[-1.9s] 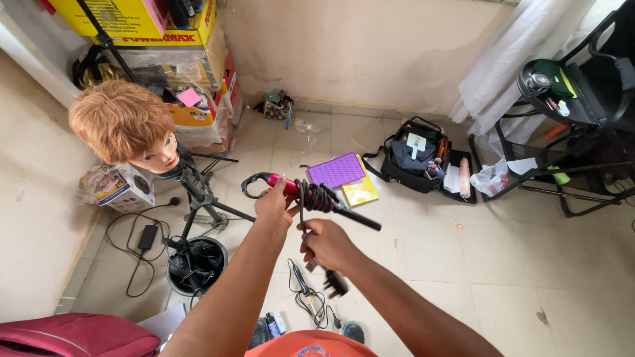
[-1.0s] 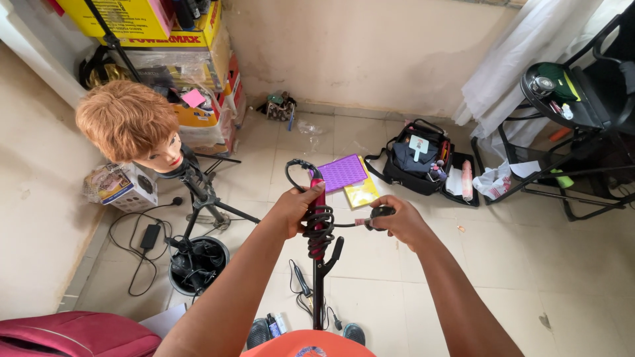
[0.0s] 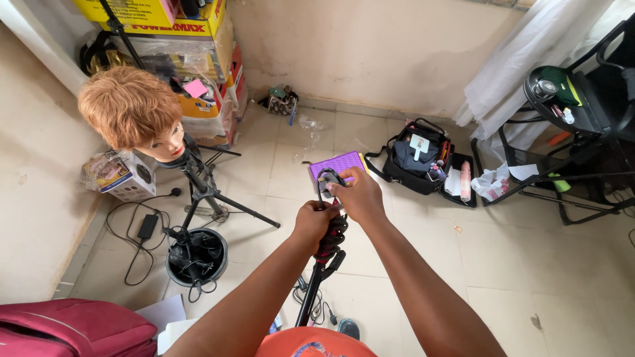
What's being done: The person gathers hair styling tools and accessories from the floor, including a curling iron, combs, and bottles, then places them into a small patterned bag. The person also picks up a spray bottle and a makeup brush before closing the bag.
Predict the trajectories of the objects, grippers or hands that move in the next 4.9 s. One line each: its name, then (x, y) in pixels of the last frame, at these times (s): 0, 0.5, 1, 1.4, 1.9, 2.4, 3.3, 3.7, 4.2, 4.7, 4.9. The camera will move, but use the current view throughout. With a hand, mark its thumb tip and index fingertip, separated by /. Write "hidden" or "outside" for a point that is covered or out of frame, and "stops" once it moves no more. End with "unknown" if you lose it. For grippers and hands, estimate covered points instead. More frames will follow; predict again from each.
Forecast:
pink and black curling iron: (328, 241) (322, 242) (325, 248) (326, 248) (329, 248) (332, 251) (322, 253) (318, 251) (310, 258) (280, 231) (262, 231)
left hand: (338, 206)/(332, 207) (329, 205)/(319, 208) (328, 208)/(325, 211) (317, 202)/(323, 214) (322, 198)/(318, 202) (327, 203)/(319, 205) (306, 187)/(306, 195) (300, 192)/(294, 196) (320, 220)/(295, 210) (286, 231)/(255, 203) (261, 242)/(234, 220)
right hand: (331, 188)/(344, 179) (327, 192)/(337, 180) (318, 196)/(330, 184) (316, 192)/(331, 198) (321, 189)/(318, 174) (323, 192)/(323, 181) (308, 192)/(307, 184) (308, 193)/(299, 180) (307, 196)/(301, 191) (279, 223)/(281, 219) (259, 232)/(262, 228)

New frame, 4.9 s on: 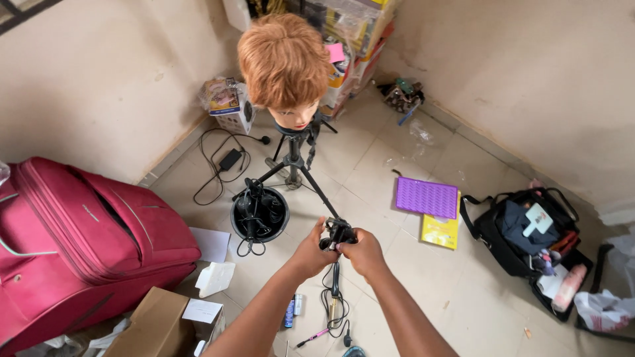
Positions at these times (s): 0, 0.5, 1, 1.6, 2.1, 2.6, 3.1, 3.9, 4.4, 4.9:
pink and black curling iron: (337, 238) (292, 215) (287, 216) (276, 213) stops
gold hot comb with black handle: (334, 295) (334, 295) (334, 295) (334, 295) (334, 295) (348, 290) (359, 284) (404, 283) (491, 290) (549, 309)
left hand: (336, 256)/(319, 217) (253, 230)/(268, 228) (260, 209)/(273, 214) (304, 229)/(314, 234) (354, 270)/(355, 279) (352, 282)/(348, 289) (367, 283)/(359, 284) (415, 275)/(412, 278) (528, 297)/(510, 291) (560, 239)/(534, 251)
right hand: (339, 246)/(342, 242) (296, 213)/(292, 202) (291, 210)/(282, 206) (347, 248)/(344, 246) (367, 291)/(363, 290) (351, 295)/(351, 292) (356, 290)/(355, 290) (393, 339)/(387, 320) (490, 278)/(477, 270) (537, 290)/(519, 265)

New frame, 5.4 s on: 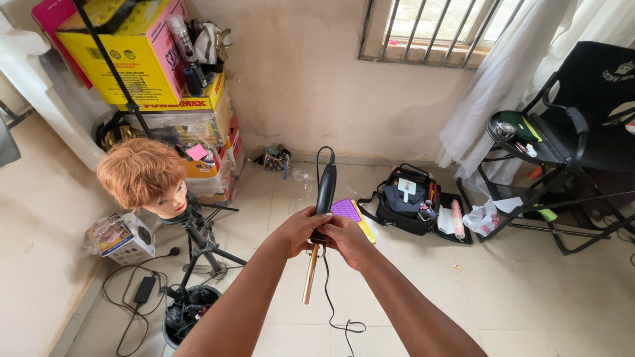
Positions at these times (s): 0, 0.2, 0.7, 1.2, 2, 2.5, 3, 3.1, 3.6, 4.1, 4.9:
gold hot comb with black handle: (319, 228) (315, 215) (309, 234) (291, 258) (280, 260) (282, 196) (302, 252) (305, 223) (288, 224) (311, 222) (320, 240)
left hand: (330, 215)/(329, 217) (323, 199)/(320, 200) (313, 241)/(305, 245) (305, 267)/(307, 257) (280, 272)/(288, 258) (291, 207)/(278, 201) (306, 261)/(316, 252) (312, 226)/(318, 218) (293, 231)/(290, 225) (314, 222)/(323, 218) (319, 248)/(330, 238)
right hand: (321, 223)/(316, 222) (320, 221)/(319, 212) (339, 228)/(339, 226) (333, 241)/(338, 235) (327, 225)/(330, 223) (320, 239)/(315, 230) (327, 231)/(330, 232) (329, 228)/(329, 231) (333, 236)/(328, 230) (336, 227)/(331, 228) (336, 239)/(332, 236)

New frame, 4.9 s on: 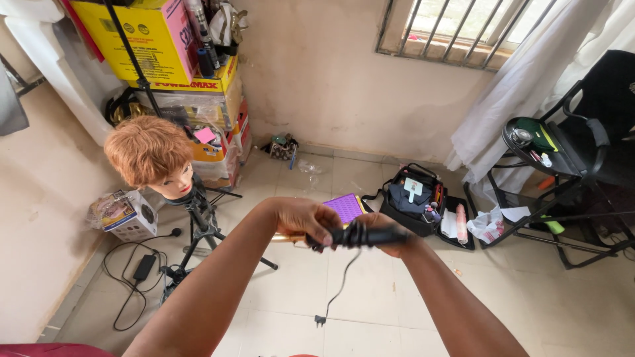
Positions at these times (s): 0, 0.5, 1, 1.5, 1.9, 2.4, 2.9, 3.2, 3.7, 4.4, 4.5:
gold hot comb with black handle: (332, 237) (294, 202) (327, 249) (300, 199) (323, 248) (313, 184) (324, 261) (336, 203) (312, 245) (319, 222) (319, 227)
left hand: (331, 245)/(342, 236) (299, 215)/(298, 197) (316, 261)/(336, 247) (305, 208)/(305, 193) (314, 255)/(329, 244) (318, 194)/(315, 180) (312, 265)/(328, 257) (336, 208)/(346, 195) (305, 256)/(313, 246) (323, 228)/(323, 214) (323, 229)/(325, 219)
right hand: (347, 237)/(343, 233) (347, 220)/(346, 221) (344, 236)/(341, 237) (352, 240)/(346, 235) (358, 229)/(355, 227) (359, 235)/(352, 238) (362, 227)/(363, 230) (367, 232)/(360, 240) (362, 241)/(366, 244) (363, 249)/(360, 245) (362, 250)/(358, 243)

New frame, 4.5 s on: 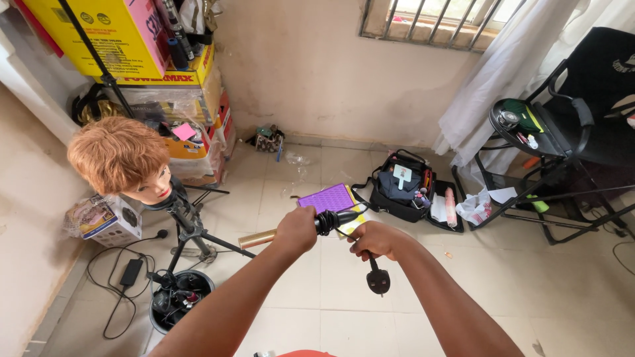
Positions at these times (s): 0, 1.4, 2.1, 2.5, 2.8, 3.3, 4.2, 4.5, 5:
gold hot comb with black handle: (306, 226) (319, 224) (319, 222) (312, 228) (308, 234) (317, 240) (314, 242) (312, 243) (304, 238)
left hand: (310, 228)/(311, 218) (330, 216)/(326, 221) (333, 216)/(322, 213) (323, 201)/(315, 189) (311, 201)/(326, 208) (324, 207)/(341, 216) (325, 212)/(336, 223) (323, 213)/(335, 225) (311, 208)/(332, 216)
right hand: (351, 248)/(347, 241) (337, 247)/(339, 233) (353, 208)/(357, 192) (349, 215)/(348, 205) (359, 210)/(356, 195) (366, 182)/(362, 185) (363, 187)/(365, 192) (362, 190)/(364, 191) (375, 190)/(368, 184)

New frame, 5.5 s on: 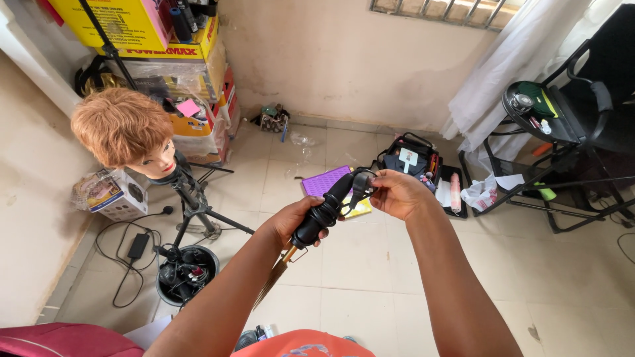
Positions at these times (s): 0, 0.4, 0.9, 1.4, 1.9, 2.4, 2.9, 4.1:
gold hot comb with black handle: (313, 226) (314, 222) (309, 226) (309, 247) (236, 270) (199, 265) (198, 255) (208, 287)
left hand: (322, 198)/(336, 206) (328, 193)/(337, 202) (318, 196)/(332, 205) (308, 262)/(304, 231) (234, 294)/(210, 283) (204, 302)/(208, 304) (203, 289)/(192, 302) (216, 317)/(221, 316)
right hand: (373, 180)/(377, 177) (370, 178)/(367, 174) (362, 185)/(365, 179) (320, 213)/(325, 217) (235, 256)/(242, 254) (196, 262)/(199, 259) (194, 249)/(197, 243) (219, 277)/(225, 276)

